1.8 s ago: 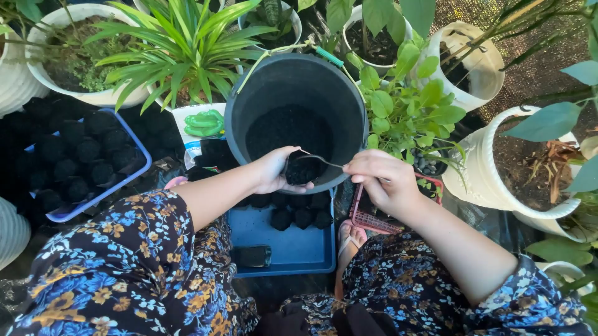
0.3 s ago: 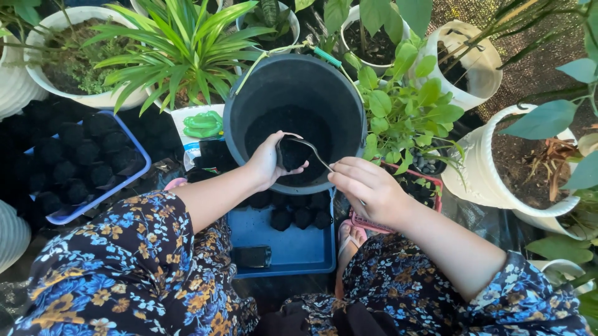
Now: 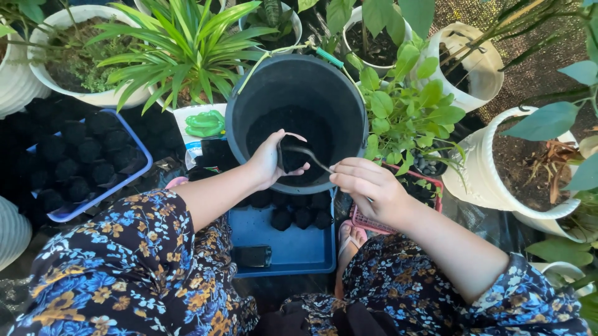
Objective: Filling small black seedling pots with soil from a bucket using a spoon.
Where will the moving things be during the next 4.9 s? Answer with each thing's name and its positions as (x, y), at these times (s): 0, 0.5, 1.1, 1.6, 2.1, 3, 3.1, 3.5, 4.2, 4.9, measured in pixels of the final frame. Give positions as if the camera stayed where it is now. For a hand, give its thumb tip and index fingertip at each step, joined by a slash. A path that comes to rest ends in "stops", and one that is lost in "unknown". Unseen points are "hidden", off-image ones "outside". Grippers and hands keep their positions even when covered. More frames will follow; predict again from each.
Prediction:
small black seedling pot: (293, 155) (294, 159) (291, 156) (278, 147) (280, 152) (278, 145) stops
metal spoon: (317, 161) (319, 163) (317, 156) (341, 123) (309, 155) (328, 163) (329, 163) (328, 161) (320, 150) (319, 158)
left hand: (282, 128)/(305, 140) (284, 132)/(306, 145) (281, 132)/(300, 141) (264, 130)/(278, 132) (271, 132)/(277, 132) (262, 128)/(275, 125) stops
right hand: (342, 182)/(332, 176) (346, 179)/(334, 174) (339, 179)/(329, 169) (365, 125)/(352, 127) (315, 157)/(309, 153) (348, 147)/(335, 152) (349, 149)/(337, 153) (350, 148)/(336, 152) (323, 151)/(317, 147) (332, 145)/(319, 151)

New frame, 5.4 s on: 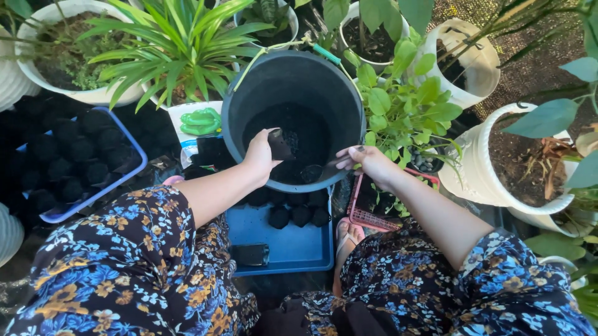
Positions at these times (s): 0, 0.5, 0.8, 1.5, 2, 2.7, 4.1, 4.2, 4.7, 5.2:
small black seedling pot: (282, 145) (285, 144) (294, 146) (297, 151) (299, 159) (299, 159) (296, 153) (295, 152) (296, 158) (295, 159)
metal spoon: (332, 164) (354, 136) (341, 134) (331, 150) (334, 151) (332, 157) (316, 161) (318, 161) (319, 160) (322, 170)
left hand: (267, 128)/(280, 124) (268, 128)/(283, 125) (280, 130)/(293, 132) (294, 131)/(307, 144) (297, 138)/(311, 154) (297, 141)/(308, 157) (290, 132)/(305, 147) (289, 130)/(304, 145) (297, 142)/(312, 154) (297, 141)/(313, 148)
right hand: (352, 148)/(339, 154) (394, 114)/(370, 121) (373, 127)/(349, 130) (355, 159)/(347, 158) (360, 155)/(351, 156) (357, 158)/(347, 163) (334, 194)/(321, 176) (338, 194)/(323, 178) (344, 177)/(335, 173) (350, 180)/(339, 181)

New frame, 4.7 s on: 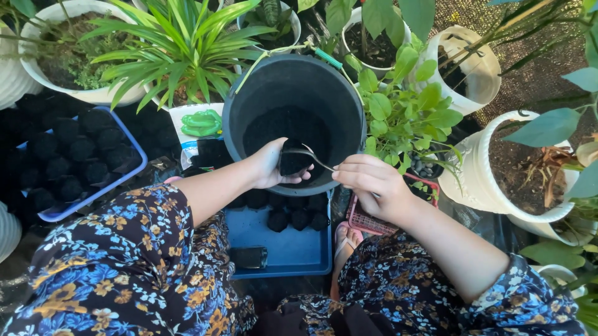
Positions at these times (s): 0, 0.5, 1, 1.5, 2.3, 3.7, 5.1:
small black seedling pot: (294, 159) (294, 160) (294, 163) (291, 157) (282, 148) (276, 145) (278, 144)
metal spoon: (318, 161) (321, 171) (319, 171) (317, 159) (318, 148) (318, 158) (328, 166)
left hand: (296, 143)/(311, 154) (295, 141)/(312, 149) (300, 143)/(314, 151) (289, 136)/(305, 141) (272, 129)/(283, 132) (262, 128)/(275, 123) (264, 127)/(275, 122)
right hand: (343, 178)/(334, 174) (349, 181)/(338, 182) (339, 178)/(330, 179) (338, 179)/(329, 174) (343, 165)/(330, 164) (327, 143)/(318, 151) (347, 147)/(335, 155)

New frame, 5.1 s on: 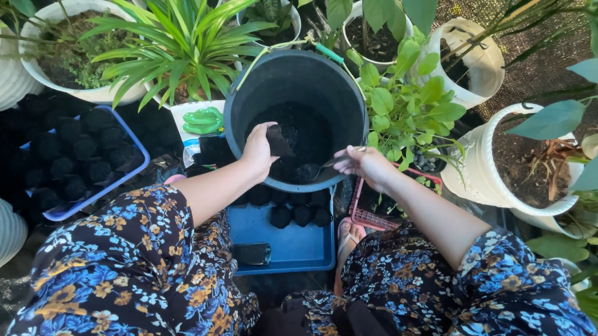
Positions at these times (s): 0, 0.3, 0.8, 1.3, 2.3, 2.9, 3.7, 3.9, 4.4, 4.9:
small black seedling pot: (280, 141) (282, 141) (296, 138) (297, 142) (305, 160) (304, 158) (300, 149) (298, 151) stops
metal spoon: (330, 163) (348, 144) (332, 135) (335, 142) (343, 152) (336, 155) (324, 159) (322, 161) (320, 168) (320, 175)
left hand: (266, 124)/(277, 120) (267, 127)/(278, 122) (284, 121)/(298, 120) (284, 122)/(307, 133) (305, 143)/(315, 157) (302, 139)/(316, 148) (295, 129)/(311, 137) (296, 134)/(313, 140) (293, 138)/(310, 141) (293, 138)/(308, 142)
right hand: (349, 144)/(337, 152) (379, 122)/(360, 130) (351, 162)/(342, 144) (350, 163)/(345, 152) (372, 154)/(360, 155) (362, 163)/(350, 163) (342, 186)/(332, 174) (342, 189)/(332, 179) (343, 193)/(331, 183) (344, 190)/(332, 184)

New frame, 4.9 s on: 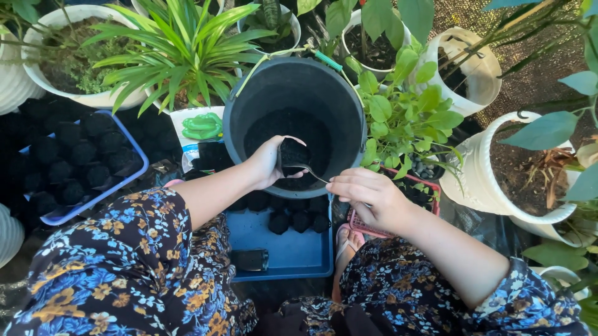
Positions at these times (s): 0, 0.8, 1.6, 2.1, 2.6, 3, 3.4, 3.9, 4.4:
small black seedling pot: (293, 157) (296, 164) (297, 169) (296, 157) (292, 140) (284, 139) (277, 137) (279, 140) (282, 137)
metal spoon: (317, 176) (321, 165) (323, 172) (323, 160) (327, 152) (336, 136) (314, 150) (292, 160) (315, 157)
left hand: (290, 140)/(305, 143) (296, 142)/(309, 149) (301, 144)/(315, 154) (290, 136)/(306, 139) (280, 125)/(297, 117) (270, 120)/(280, 114) (262, 117)/(275, 108) (262, 121)/(278, 112) (265, 123)/(279, 118)
right hand: (341, 191)/(328, 186) (347, 184)/(334, 175) (350, 178)/(338, 177) (341, 183)/(332, 175) (340, 178)/(332, 171) (360, 156)/(346, 154) (325, 150)/(318, 148) (293, 162)/(293, 164) (327, 146)/(316, 151)

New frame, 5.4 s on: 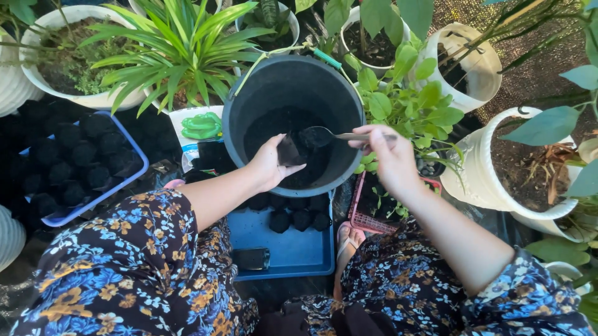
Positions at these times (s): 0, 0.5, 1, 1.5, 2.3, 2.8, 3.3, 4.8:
metal spoon: (343, 136) (326, 149) (336, 150) (338, 165) (325, 156) (334, 144) (338, 166) (322, 157)
left hand: (282, 134)/(292, 137) (280, 131)/(295, 140) (284, 137)/(294, 146) (292, 140)/(301, 150) (290, 138)/(303, 152) (278, 134)/(291, 145) (278, 132)/(289, 142) (295, 140)/(306, 147)
right hand: (372, 129)/(352, 130) (341, 171)/(333, 160) (365, 155)/(353, 155) (356, 166)/(347, 168) (348, 170)/(337, 166) (362, 159)/(351, 153) (341, 164)/(340, 163) (340, 174)/(330, 167)

